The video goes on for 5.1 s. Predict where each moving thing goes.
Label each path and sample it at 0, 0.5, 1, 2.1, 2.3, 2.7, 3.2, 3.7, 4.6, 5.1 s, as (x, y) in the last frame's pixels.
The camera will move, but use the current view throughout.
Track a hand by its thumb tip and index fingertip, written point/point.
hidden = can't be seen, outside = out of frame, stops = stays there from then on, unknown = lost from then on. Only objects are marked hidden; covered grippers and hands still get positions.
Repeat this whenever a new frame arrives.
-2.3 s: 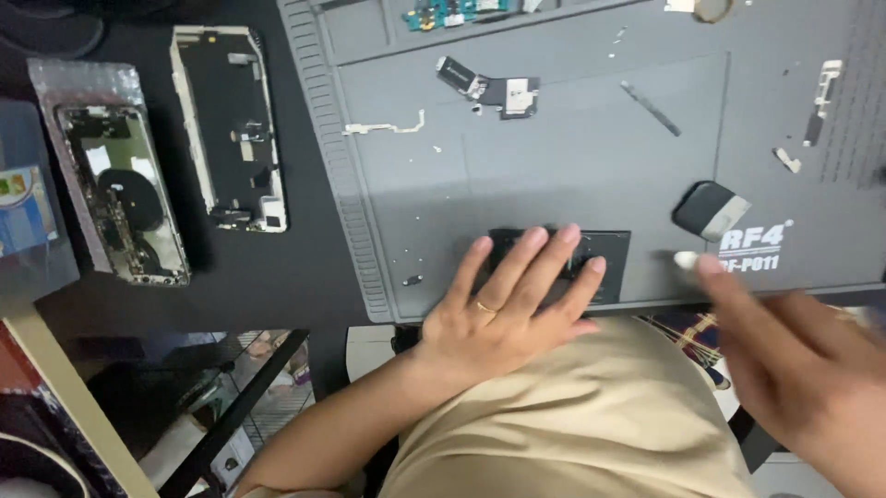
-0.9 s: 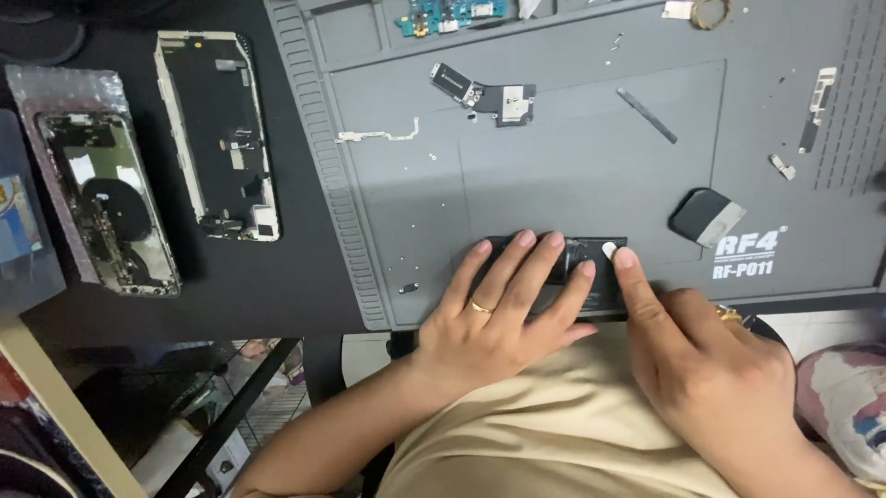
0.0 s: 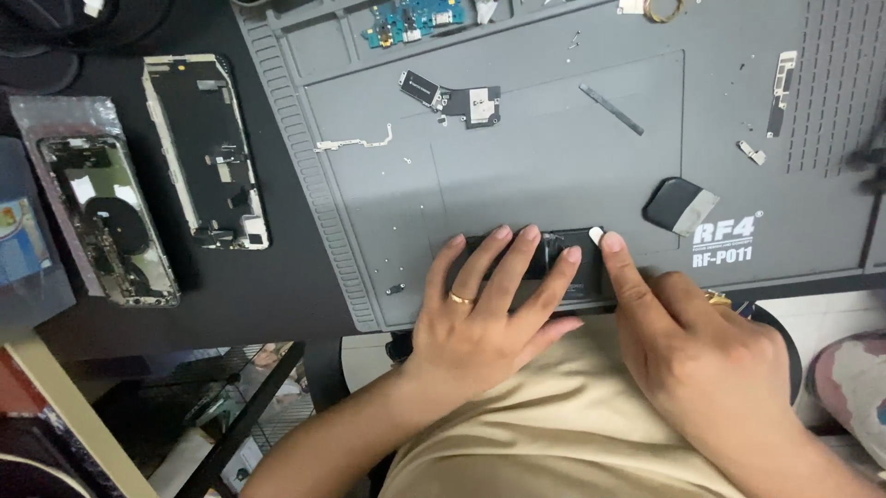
black L-shaped phone battery: (544, 268) (548, 270) (615, 306) (696, 382) (709, 386) (744, 384) (721, 378) (717, 362) (768, 347) (688, 340)
left hand: (591, 320)/(574, 256) (576, 297)/(555, 231) (641, 324)/(622, 331) (776, 420)/(772, 407) (779, 430)/(803, 429) (775, 452)/(750, 447) (733, 405)/(636, 438) (728, 398)/(670, 441) (725, 497)/(694, 350) (671, 398)/(696, 399)
right hand: (654, 292)/(615, 240) (872, 275)/outside unknown

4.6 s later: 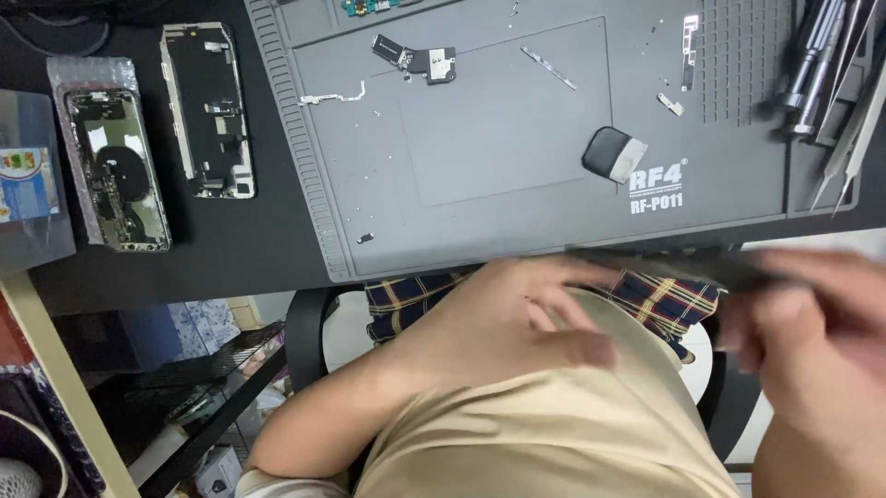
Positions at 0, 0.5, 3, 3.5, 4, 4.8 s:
black L-shaped phone battery: (685, 267) (612, 264) (67, 477) outside outside outside
left hand: (609, 339)/(620, 269) (575, 273)/(605, 287) (99, 463)/(69, 459) outside outside outside
right hand: (763, 288)/(728, 314) (660, 343)/(650, 325) unknown

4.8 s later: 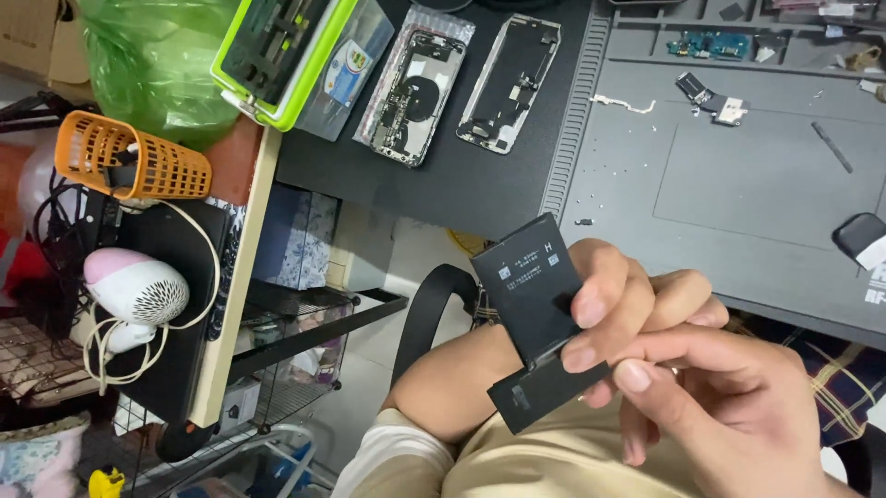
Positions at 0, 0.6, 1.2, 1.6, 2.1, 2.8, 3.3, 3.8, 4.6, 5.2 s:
black L-shaped phone battery: (543, 318) (645, 327) (476, 196) (476, 190) (476, 190) (445, 202) (451, 196) (477, 197) (460, 240) (573, 379)
left hand: (593, 368)/(580, 322) (637, 307)/(646, 306) (462, 195)/(478, 189) (436, 191)/(456, 165) (476, 258)/(456, 206) (450, 226)/(451, 187) (446, 211)/(452, 194) (467, 231)/(448, 194) (466, 242)/(477, 247) (576, 385)/(597, 351)
right hand: (624, 368)/(595, 365) (658, 345)/(648, 373) (604, 321)/(593, 336) (580, 348)/(579, 353) (562, 333)/(571, 353) (456, 201)/(443, 172) (437, 174)/(436, 158) (467, 286)/(463, 277) (477, 272)/(460, 234) (587, 390)/(598, 366)

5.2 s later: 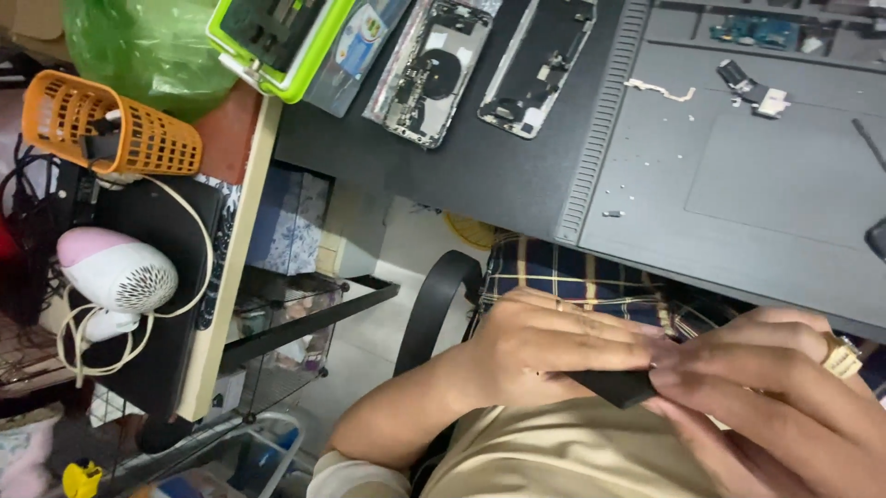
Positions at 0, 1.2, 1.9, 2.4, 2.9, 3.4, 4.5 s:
black L-shaped phone battery: (619, 383) (633, 304) (511, 180) stops
open phone chassis with circuit board: (435, 75) (435, 75) (435, 75) (435, 75) (441, 63) (560, 161) (809, 232)
black scraper with metal blade: (878, 239) (878, 239) (878, 239) (878, 239) outside outside hidden
left hand: (632, 393)/(654, 356) (602, 283)/(627, 287) (410, 165)/(416, 144) (465, 113)/(410, 44) (459, 115)/(416, 19) (556, 227)/(583, 105) (779, 293)/(821, 219)
right hand: (639, 397)/(656, 373) (743, 306)/(716, 278) (639, 332)/(645, 338) (615, 352)/(610, 354) outside outside outside

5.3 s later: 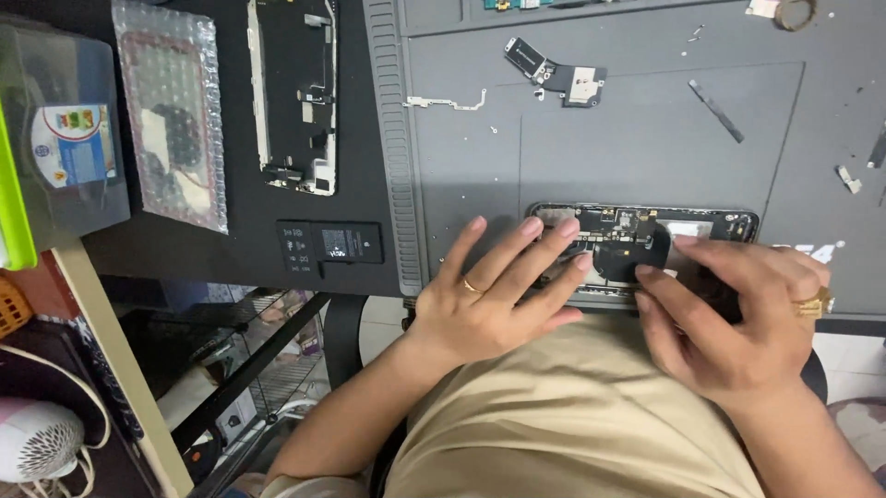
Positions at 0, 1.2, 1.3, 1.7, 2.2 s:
open phone chassis with circuit board: (644, 256) (630, 285) (636, 296) (662, 375) (663, 415)
left hand: (592, 312)/(589, 255) (590, 291)/(587, 292) (581, 323)/(555, 293) (610, 472)/(578, 270) outside/(664, 472)
right hand: (651, 284)/(647, 275) (648, 287)/(671, 251) (657, 299)/(675, 275) (696, 378)/(693, 317) (688, 409)/(660, 348)

